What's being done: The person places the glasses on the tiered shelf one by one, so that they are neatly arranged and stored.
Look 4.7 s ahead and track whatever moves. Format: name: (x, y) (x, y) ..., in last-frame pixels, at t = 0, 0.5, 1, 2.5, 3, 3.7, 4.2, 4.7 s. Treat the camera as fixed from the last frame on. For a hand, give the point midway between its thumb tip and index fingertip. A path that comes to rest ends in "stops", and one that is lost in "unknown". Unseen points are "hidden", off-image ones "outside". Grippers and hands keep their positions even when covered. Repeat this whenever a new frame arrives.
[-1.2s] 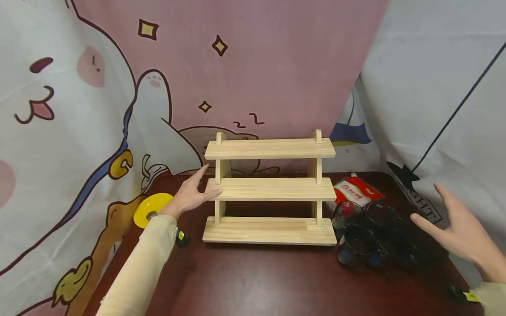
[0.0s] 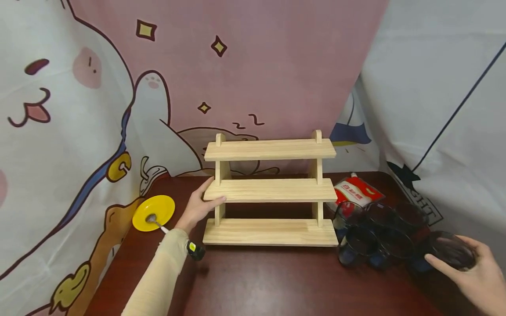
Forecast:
dark translucent glass: (442, 252) (442, 203) (324, 162) (250, 131) stops
right hand: (451, 241) (449, 192) (328, 150) (252, 118) (275, 131) (348, 168) (401, 204) (413, 234)

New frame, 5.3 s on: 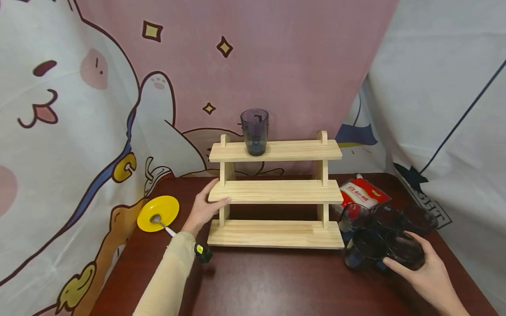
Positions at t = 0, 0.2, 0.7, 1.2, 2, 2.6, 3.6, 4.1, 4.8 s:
dark translucent glass: (399, 252) (400, 252) (406, 255) (434, 248) (404, 204) (351, 172) (297, 132) (291, 129) (291, 130)
right hand: (404, 245) (403, 246) (410, 245) (435, 234) (406, 189) (353, 158) (298, 118) (293, 114) (313, 123)

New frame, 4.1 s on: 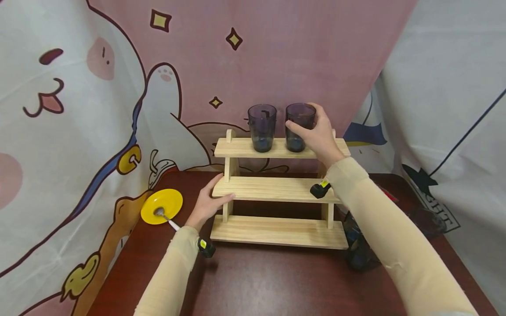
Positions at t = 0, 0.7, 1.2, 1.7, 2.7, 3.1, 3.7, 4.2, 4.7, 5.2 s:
dark translucent glass: (361, 254) (361, 254) (361, 254) (361, 254) (361, 254) (373, 252) (373, 252) (379, 252) (369, 236) (329, 208)
right hand: (303, 111) (322, 121) (350, 141) (381, 179) (384, 238) (378, 247) (374, 247) (382, 243) (369, 226) (330, 198)

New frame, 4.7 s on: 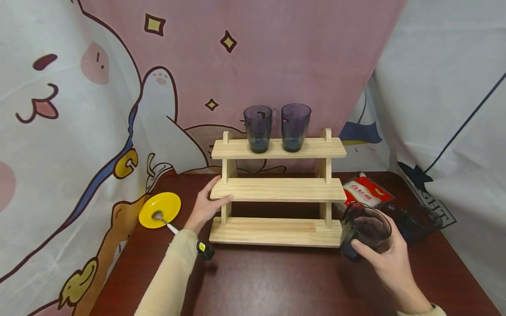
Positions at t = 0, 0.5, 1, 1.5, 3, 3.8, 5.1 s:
dark translucent glass: (365, 233) (326, 207) (292, 186) (272, 176) (261, 173) stops
right hand: (365, 224) (326, 197) (294, 175) (272, 166) (286, 179) (373, 188) (425, 218)

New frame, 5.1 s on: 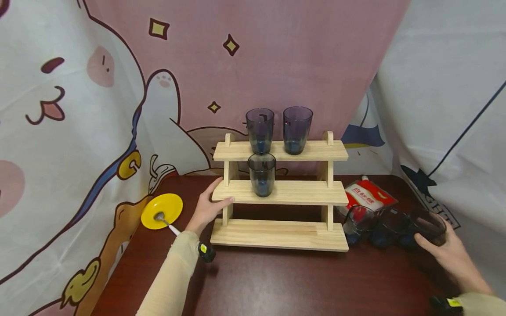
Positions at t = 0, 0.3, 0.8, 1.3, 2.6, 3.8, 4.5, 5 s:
dark translucent glass: (422, 229) (422, 229) (425, 232) (444, 232) (380, 188) (305, 179) (298, 175) (297, 174)
right hand: (429, 222) (423, 222) (426, 226) (450, 222) (382, 181) (307, 172) (299, 165) (308, 170)

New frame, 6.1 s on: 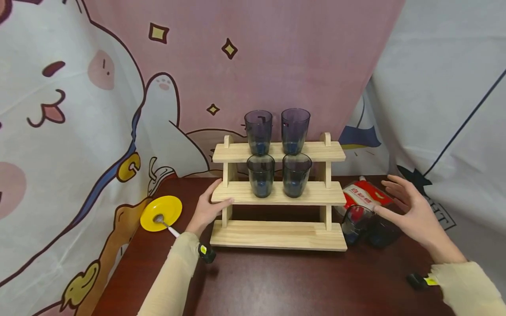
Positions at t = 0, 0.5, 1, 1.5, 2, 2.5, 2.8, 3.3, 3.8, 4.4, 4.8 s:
dark translucent glass: (385, 230) (385, 230) (390, 224) (388, 225) (392, 232) (398, 239) (391, 237) (360, 232) (319, 227) (283, 223) (269, 221)
right hand: (387, 190) (401, 205) (394, 217) (391, 220) (398, 226) (410, 233) (402, 232) (367, 230) (323, 222) (285, 219) (269, 217)

